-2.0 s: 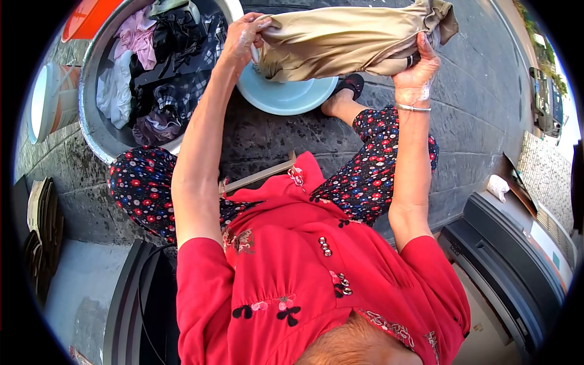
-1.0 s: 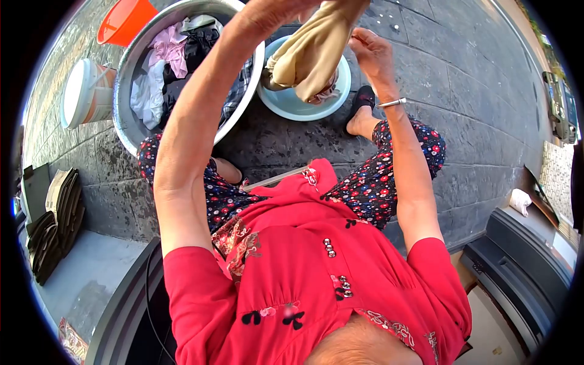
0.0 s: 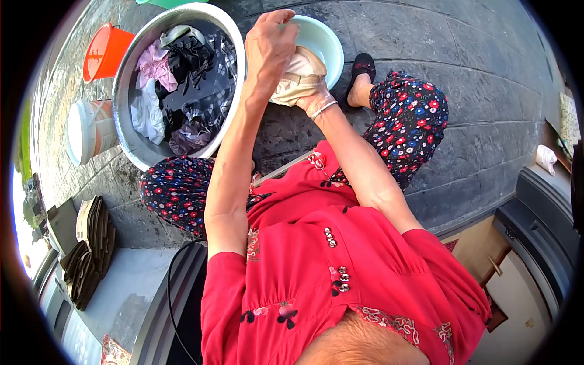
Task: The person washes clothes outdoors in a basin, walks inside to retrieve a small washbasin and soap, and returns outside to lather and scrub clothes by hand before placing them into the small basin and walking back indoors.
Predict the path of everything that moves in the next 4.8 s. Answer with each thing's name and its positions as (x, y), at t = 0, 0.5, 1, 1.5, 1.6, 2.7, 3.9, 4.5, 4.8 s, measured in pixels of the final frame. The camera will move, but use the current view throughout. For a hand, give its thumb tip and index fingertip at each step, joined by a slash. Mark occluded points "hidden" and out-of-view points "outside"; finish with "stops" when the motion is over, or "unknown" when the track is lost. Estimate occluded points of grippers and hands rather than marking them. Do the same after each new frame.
beige garment: (299, 75) (308, 73) (296, 64) (280, 67) (296, 84) (274, 66) (278, 57) (275, 58) (274, 65)
white soap bar: hidden (293, 38) hidden hidden hidden (288, 64) (251, 50) (233, 50) (319, 65)
left hand: (294, 23)/(290, 15) (311, 45)/(301, 45) (302, 76)/(298, 67) (320, 70)/(311, 74) (306, 51)/(297, 62) (252, 34)/(262, 39) (260, 43)/(258, 40) (245, 45)/(236, 36) (323, 56)/(305, 55)
right hand: (306, 49)/(285, 47) (316, 44)/(293, 41) (324, 36)/(310, 47) (314, 48)/(306, 54) (305, 51)/(297, 55) (323, 41)/(285, 42) (308, 35)/(286, 36) (300, 43)/(298, 40) (313, 39)/(300, 51)

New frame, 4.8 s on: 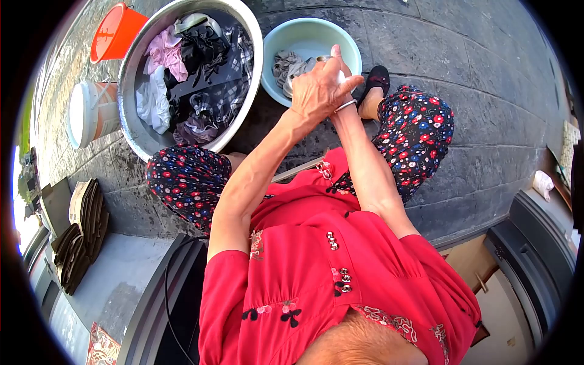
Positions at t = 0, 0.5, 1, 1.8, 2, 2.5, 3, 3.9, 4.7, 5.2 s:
beige garment: (297, 71) (301, 87) (284, 72) (311, 76) (301, 64) (300, 53) (328, 38) (299, 54) (309, 45) (314, 40)
white soap bar: (342, 78) hidden hidden hidden (284, 15) (272, 20) (306, 40) (296, 10) (274, 63) (266, 86)
left hand: (348, 70)/(329, 66) (296, 45)/(293, 47) (322, 61)/(320, 68) (312, 29)/(306, 35) (272, 3)/(293, 12) (261, 1)/(288, 12) (288, 16)/(315, 20) outside/(286, 5) unknown
right hand: (338, 50)/(325, 60) (304, 60)/(296, 62) (317, 55)/(313, 62) (318, 34)/(311, 40) (313, 14)/(302, 27) (319, 18)/(307, 19) outside/(333, 2) (300, 18)/(290, 24) unknown

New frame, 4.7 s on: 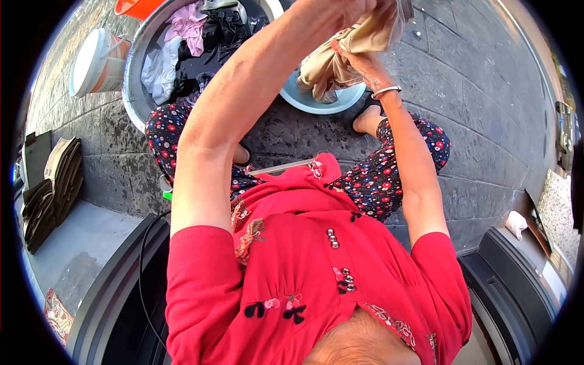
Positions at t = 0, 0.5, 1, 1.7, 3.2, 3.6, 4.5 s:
beige garment: (337, 49) (340, 47) (347, 52) (340, 53) (330, 56) (346, 74) (367, 75)
white soap bar: (299, 57) (282, 78) (292, 63) (314, 35) (293, 24) hidden hidden

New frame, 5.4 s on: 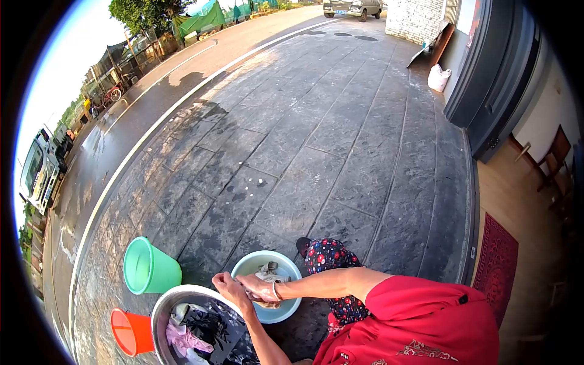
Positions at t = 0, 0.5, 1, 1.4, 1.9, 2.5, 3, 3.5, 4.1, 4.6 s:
beige garment: (266, 283) (265, 287) (267, 277) (266, 293) (260, 296) (260, 303) (257, 310) (245, 307) (263, 316) (248, 314)
white soap bar: hidden hidden hidden hidden hidden hidden (240, 285) (250, 269) (229, 315) (232, 319)
left hand: (224, 275)/(227, 276) (234, 285)/(231, 279) (243, 280)/(244, 273) (229, 285)/(240, 276) (240, 291)/(244, 287) (226, 290)/(231, 290) (243, 306)/(238, 303) (232, 306)/(229, 299) (220, 311)/(231, 303) (218, 312)/(223, 310)
right hand: (236, 279)/(238, 290) (236, 277)/(237, 286) (238, 276)/(242, 286) (229, 277)/(240, 285) (235, 269)/(239, 269) (232, 284)/(234, 291) (239, 296)/(232, 288) (236, 269)/(235, 264) (237, 312)/(229, 307) (230, 298)/(235, 300)

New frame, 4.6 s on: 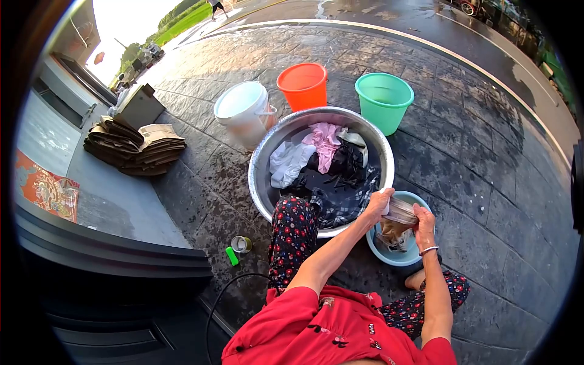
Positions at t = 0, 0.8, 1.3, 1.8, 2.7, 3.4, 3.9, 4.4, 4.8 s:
beige garment: (397, 223) (403, 234) (400, 238) (402, 229) (409, 243) (405, 230) (408, 243) (405, 237) (406, 231)
left hand: (393, 190)/(393, 194) (429, 191)/(424, 193) (429, 201)/(426, 203) (442, 223)/(441, 217) (435, 203)/(431, 204) (443, 220)/(443, 215) (444, 203)/(439, 206) (434, 194)/(431, 195) (431, 181)/(422, 186)
right hand: (416, 205)/(413, 210) (427, 201)/(418, 199) (430, 199)/(421, 203) (443, 203)/(436, 214) (433, 203)/(426, 206) (442, 205)/(437, 214) (436, 204)/(425, 205) (431, 202)/(419, 207) (424, 203)/(418, 210)

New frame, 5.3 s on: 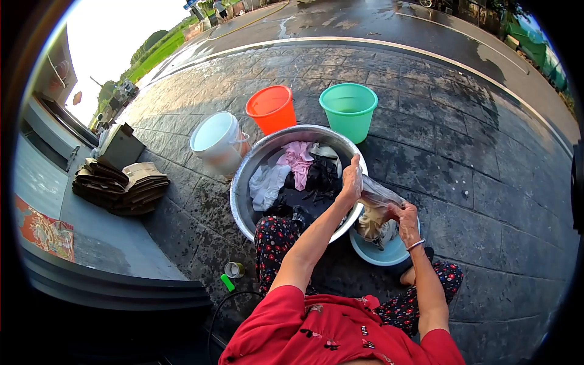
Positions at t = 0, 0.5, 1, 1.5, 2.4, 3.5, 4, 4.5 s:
beige garment: (376, 210) (385, 233) (386, 241) (384, 230) (385, 242) (383, 243) (384, 231) (393, 227)
left hand: (355, 154)/(360, 170) (402, 189)/(399, 186) (416, 199)/(411, 202) (420, 216)/(420, 208) (412, 190)/(406, 195) (411, 198)/(407, 200) (421, 213)/(419, 206) (427, 208)/(416, 211)
right hand: (386, 208)/(386, 202) (409, 196)/(397, 196) (412, 195)/(404, 204) (415, 200)/(409, 208) (403, 202)/(394, 204) (404, 201)/(396, 207) (414, 206)/(411, 212) (416, 209)/(411, 210)

